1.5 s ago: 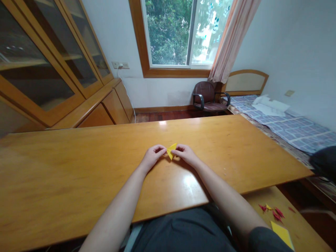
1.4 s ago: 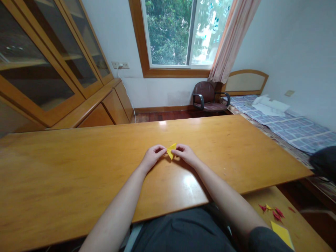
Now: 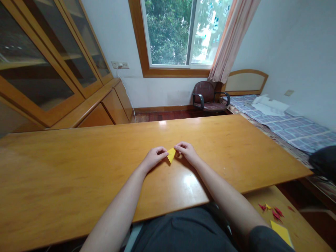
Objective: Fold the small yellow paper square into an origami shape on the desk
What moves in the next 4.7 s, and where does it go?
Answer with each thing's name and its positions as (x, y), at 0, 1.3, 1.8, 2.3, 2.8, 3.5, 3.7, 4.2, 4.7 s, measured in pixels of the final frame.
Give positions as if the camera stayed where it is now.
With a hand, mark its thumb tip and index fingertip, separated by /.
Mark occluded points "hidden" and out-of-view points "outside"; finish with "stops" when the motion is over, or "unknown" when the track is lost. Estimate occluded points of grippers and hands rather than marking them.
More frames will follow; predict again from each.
folded yellow origami paper: (171, 155) (171, 155) (172, 153) (170, 150) (170, 150) (170, 150) (170, 149) stops
left hand: (168, 154)/(167, 156) (169, 154)/(167, 156) (169, 153)/(168, 155) (167, 150)/(167, 153) (167, 150)/(167, 152) (167, 150)/(166, 152) (167, 150)/(166, 152) (165, 149)/(165, 151) (165, 148)/(164, 150)
right hand: (175, 147)/(176, 150) (175, 148)/(176, 150) (170, 153)/(171, 157) (171, 151)/(171, 154) (170, 151)/(172, 156) (171, 150)/(172, 156) (171, 150)/(172, 155) (171, 150)/(172, 155) (169, 153)/(170, 157)

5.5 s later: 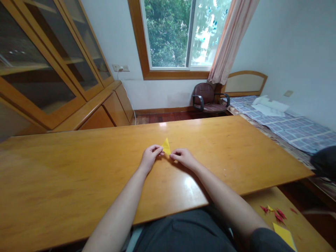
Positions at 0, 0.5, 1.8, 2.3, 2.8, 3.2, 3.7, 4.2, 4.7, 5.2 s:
folded yellow origami paper: (166, 148) (170, 152) (172, 158) (170, 156) (170, 155) (170, 155) (170, 155) (170, 155) (171, 154) (170, 157)
left hand: (163, 148)/(163, 150) (167, 153)/(166, 154) (169, 156)/(168, 159) (167, 153)/(166, 156) (167, 152)/(167, 155) (167, 152)/(167, 155) (168, 153)/(167, 156) (167, 153)/(167, 156) (169, 155)/(167, 155) (169, 154)/(169, 158)
right hand: (170, 156)/(170, 159) (170, 154)/(170, 155) (175, 148)/(178, 154) (176, 147)/(177, 154) (172, 152)/(174, 157) (172, 151)/(175, 156) (172, 151)/(175, 156) (172, 151)/(175, 157) (173, 151)/(175, 156) (171, 153)/(174, 158)

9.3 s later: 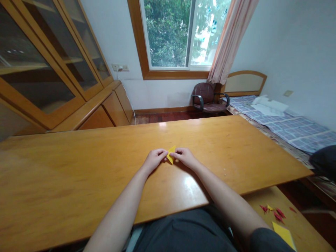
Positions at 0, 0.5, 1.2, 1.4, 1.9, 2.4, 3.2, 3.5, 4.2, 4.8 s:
folded yellow origami paper: (171, 155) (171, 154) (170, 154) (170, 153) (169, 150) (168, 149) (168, 148) (166, 147) (163, 152) (166, 154)
left hand: (168, 153)/(168, 157) (167, 152)/(168, 156) (167, 152)/(167, 156) (167, 151)/(167, 156) (165, 150)/(166, 154) (164, 149)/(164, 153) (164, 148)/(164, 153) (163, 148)/(163, 152) (163, 149)/(164, 149) (166, 151)/(166, 152)

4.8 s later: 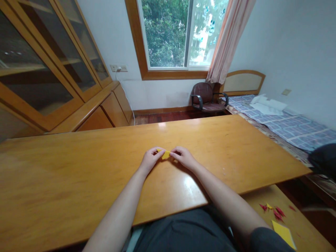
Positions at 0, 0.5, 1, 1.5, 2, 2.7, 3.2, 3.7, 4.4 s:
right hand: (170, 154)/(170, 156) (172, 152)/(172, 154) (170, 155)/(171, 156) (171, 154)/(171, 156) (174, 150)/(174, 152) (171, 154)/(171, 155) (173, 153)/(173, 155) (176, 147)/(175, 149) (172, 153)/(172, 155)

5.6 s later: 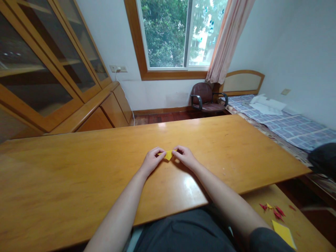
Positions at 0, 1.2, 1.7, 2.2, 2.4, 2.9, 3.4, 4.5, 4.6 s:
left hand: (166, 153)/(165, 155) (164, 153)/(164, 156) (160, 150)/(159, 152) (166, 156)/(167, 147) (167, 157)/(169, 148) (165, 153)/(165, 157) (165, 152)/(161, 159) (162, 150)/(162, 148) (162, 150)/(162, 148)
right hand: (173, 152)/(172, 154) (173, 151)/(173, 154) (176, 148)/(177, 152) (177, 147)/(177, 151) (176, 148)/(176, 152) (172, 151)/(172, 155) (171, 156)/(172, 160) (169, 159)/(168, 155) (169, 159)/(168, 154)

